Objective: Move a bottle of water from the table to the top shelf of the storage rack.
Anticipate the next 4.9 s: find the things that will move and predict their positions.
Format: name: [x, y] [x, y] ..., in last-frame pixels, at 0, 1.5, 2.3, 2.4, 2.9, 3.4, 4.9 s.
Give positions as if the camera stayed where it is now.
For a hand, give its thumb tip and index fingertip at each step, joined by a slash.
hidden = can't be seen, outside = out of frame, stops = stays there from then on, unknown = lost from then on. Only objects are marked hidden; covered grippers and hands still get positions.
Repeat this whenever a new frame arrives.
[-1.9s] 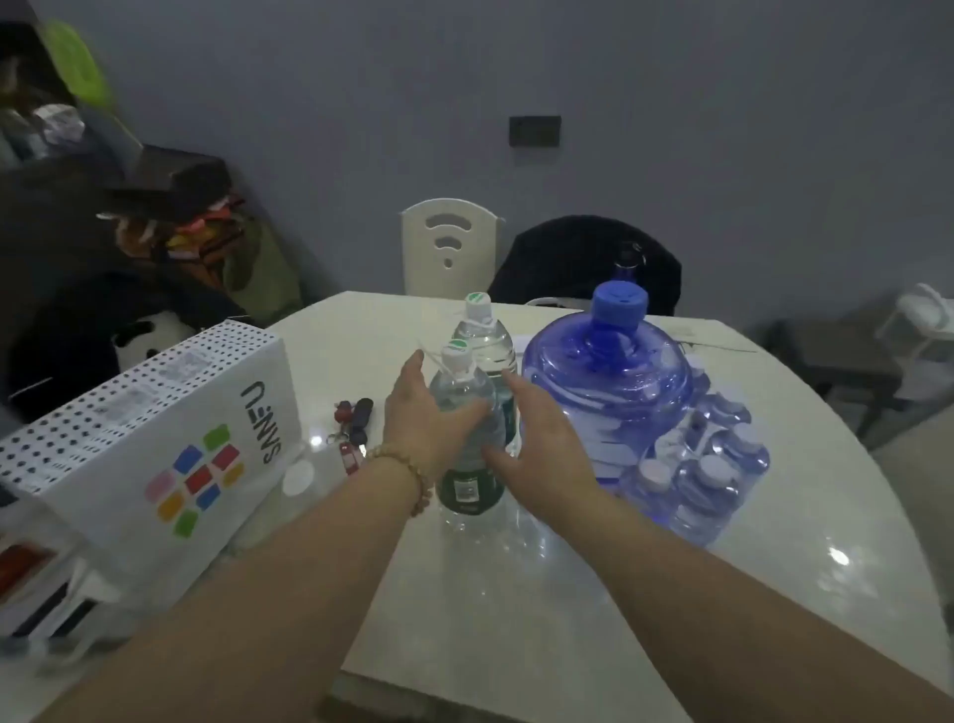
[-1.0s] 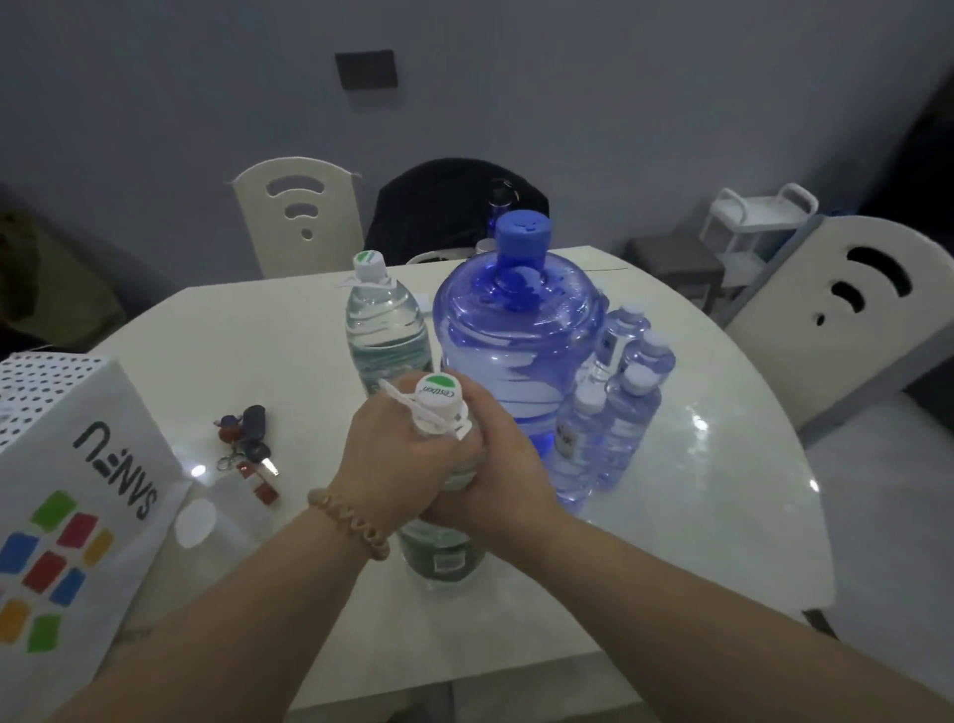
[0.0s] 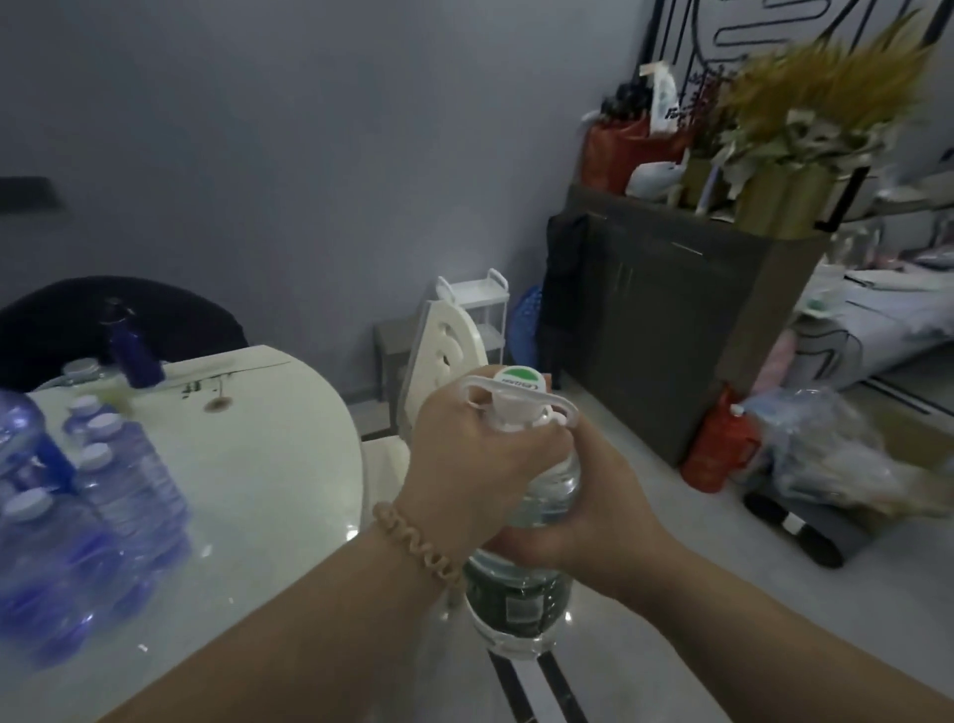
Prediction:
large green-label water bottle: [519, 522] [532, 228] [479, 250] [474, 255] [467, 269] [467, 271] [501, 227]
left hand: [556, 434]/[550, 394] [522, 223]/[524, 211] [481, 252]/[468, 260] [475, 259]/[463, 262] [475, 277]/[465, 271] [475, 285]/[462, 275] [479, 250]/[461, 224]
right hand: [473, 525]/[514, 397] [530, 225]/[519, 231] [479, 263]/[471, 255] [474, 268]/[467, 259] [475, 286]/[465, 272] [472, 286]/[466, 272] [483, 254]/[469, 231]

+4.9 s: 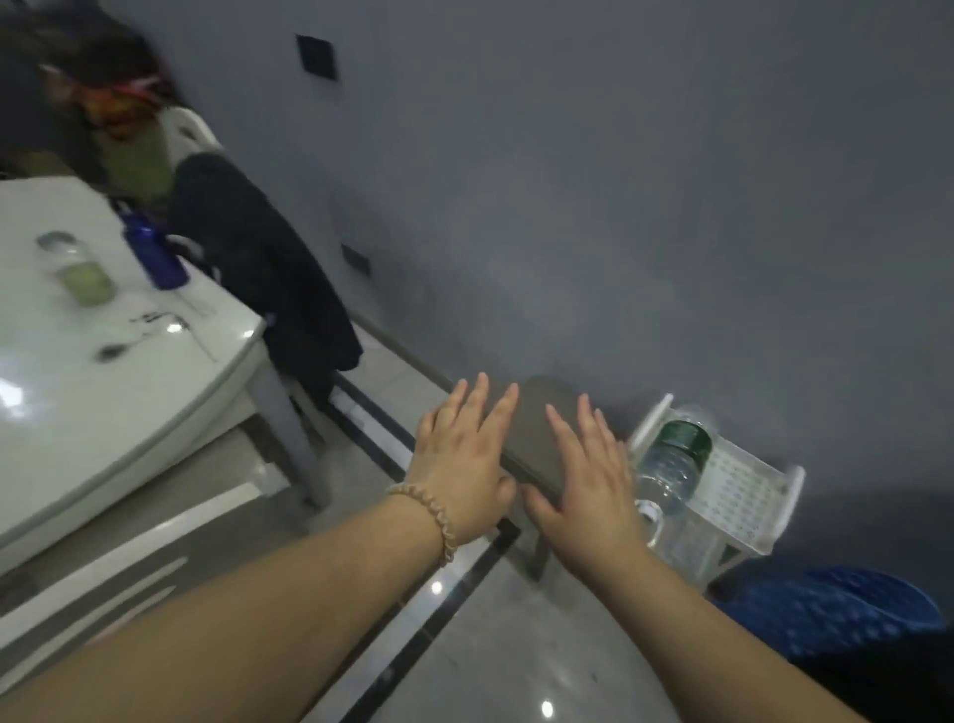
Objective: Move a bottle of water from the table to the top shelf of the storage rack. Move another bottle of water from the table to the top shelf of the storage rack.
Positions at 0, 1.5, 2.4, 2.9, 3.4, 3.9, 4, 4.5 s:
left hand: [517, 466]/[511, 372] outside outside outside outside outside outside outside
right hand: [517, 483]/[548, 401] outside outside outside outside outside outside outside

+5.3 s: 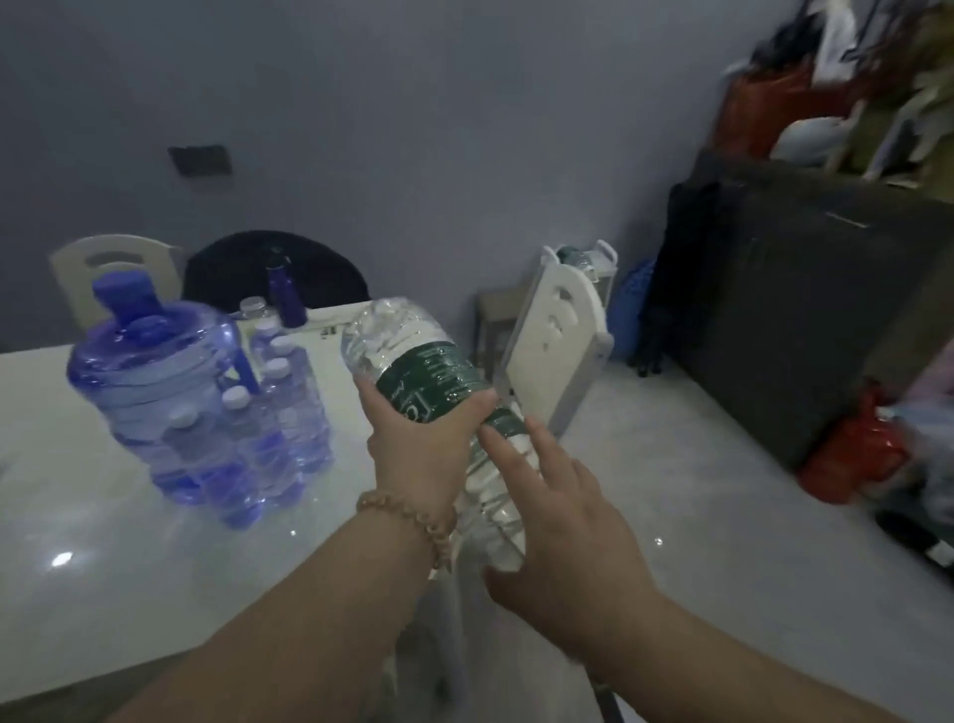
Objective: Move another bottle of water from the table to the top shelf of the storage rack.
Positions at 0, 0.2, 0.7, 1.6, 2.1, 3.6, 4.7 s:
large green-label water bottle: [444, 417] [625, 392] [714, 286] [661, 204] [625, 207] [597, 238] [599, 222]
left hand: [501, 395]/[373, 353] [662, 383]/[545, 321] [735, 295]/[682, 250] [665, 216]/[633, 204] [632, 217]/[608, 213] [602, 246]/[589, 241] [592, 244]/[583, 231]
right hand: [479, 565]/[484, 425] [625, 544]/[675, 406] [701, 373]/[759, 292] [666, 237]/[672, 207] [625, 230]/[634, 210] [595, 262]/[605, 248] [599, 248]/[603, 230]

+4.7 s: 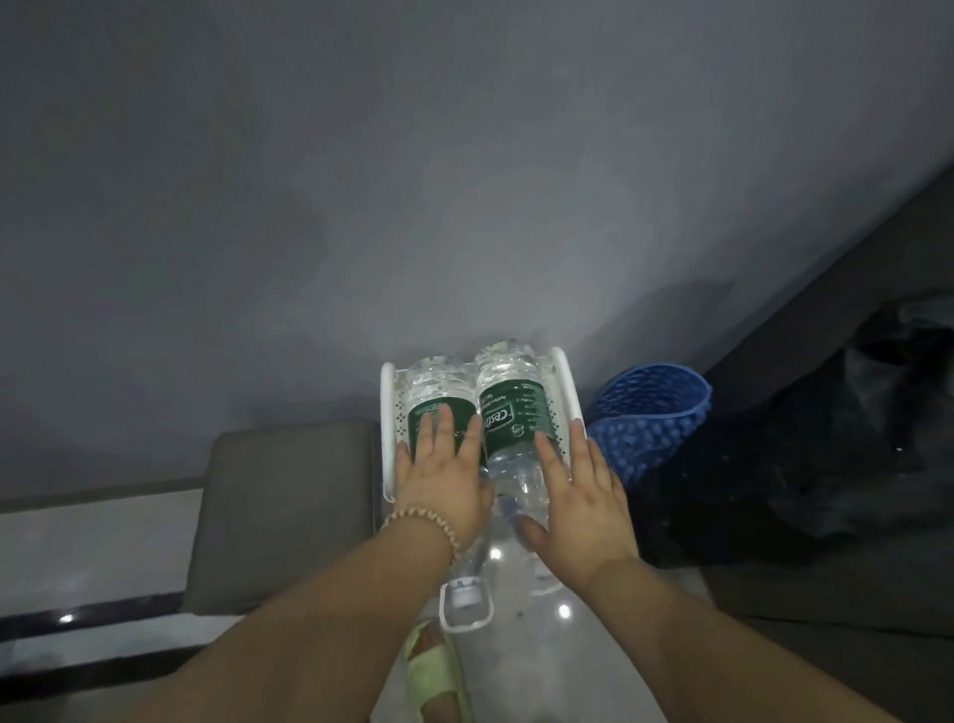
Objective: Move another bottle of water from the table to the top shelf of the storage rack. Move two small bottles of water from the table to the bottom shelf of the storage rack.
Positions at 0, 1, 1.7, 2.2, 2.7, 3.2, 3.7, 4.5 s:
large green-label water bottle: [517, 440] [528, 470] stops

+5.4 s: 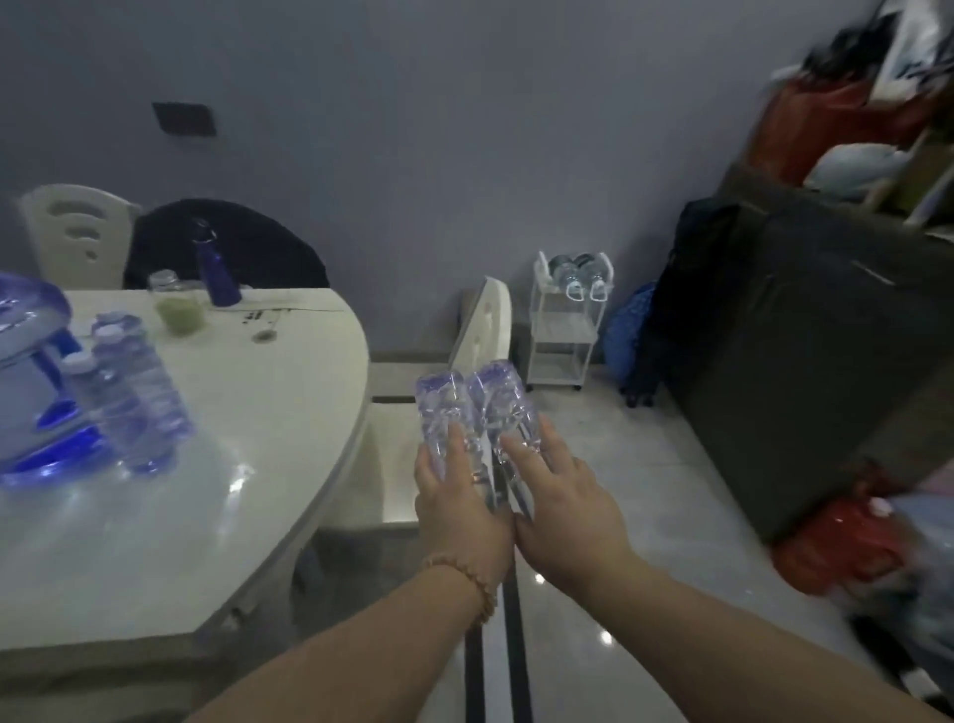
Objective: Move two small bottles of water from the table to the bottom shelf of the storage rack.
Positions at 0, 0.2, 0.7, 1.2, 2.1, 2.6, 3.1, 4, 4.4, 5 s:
small clear water bottle: [450, 429] [557, 400] [624, 328] [604, 285] [560, 323] [555, 320] stops
small clear water bottle: [508, 420] [627, 394] [667, 310] [639, 261] [578, 305] [569, 317] stops
left hand: [508, 494]/[453, 416] [608, 473]/[568, 389] [648, 371]/[632, 315] [623, 312]/[606, 276] [570, 338]/[561, 319] [562, 332]/[555, 319] [554, 326]/[547, 321] [553, 332]/[549, 319] [554, 329]/[550, 316] [552, 338]/[548, 324]
right hand: [504, 506]/[505, 429] [609, 474]/[617, 404] [654, 367]/[661, 321] [629, 307]/[629, 280] [573, 337]/[574, 325] [564, 335]/[565, 325] [559, 326]/[560, 317] [556, 334]/[554, 322] [555, 340]/[556, 326] [556, 345]/[557, 327]

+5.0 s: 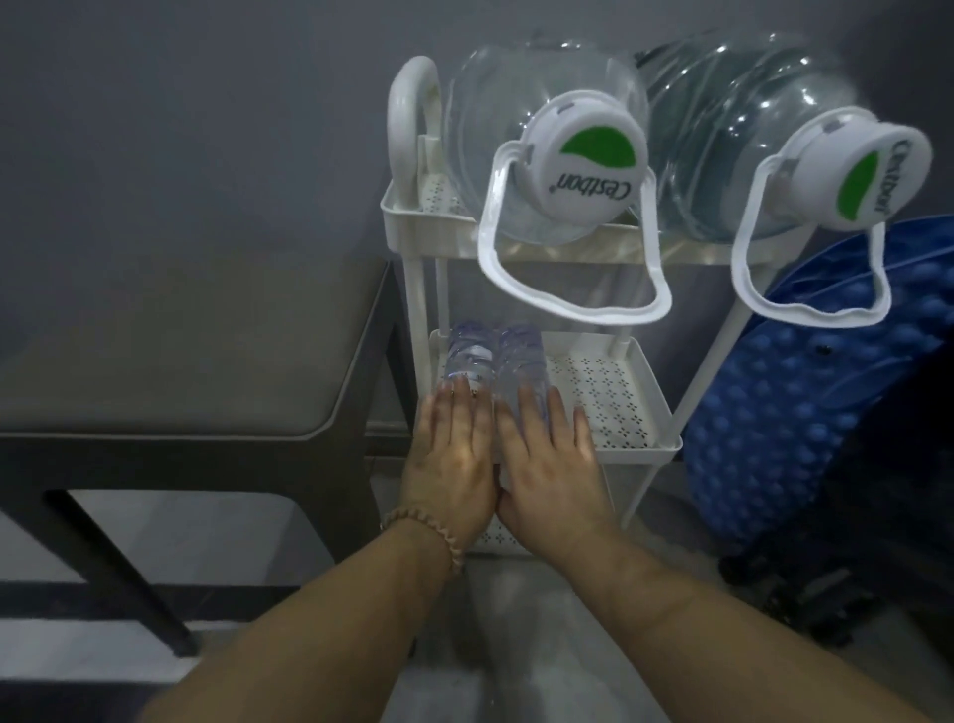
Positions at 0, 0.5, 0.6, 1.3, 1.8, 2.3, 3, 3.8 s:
left hand: [484, 453]/[470, 390] [498, 631]/[432, 375] unknown
right hand: [499, 481]/[509, 404] outside/[559, 492] unknown

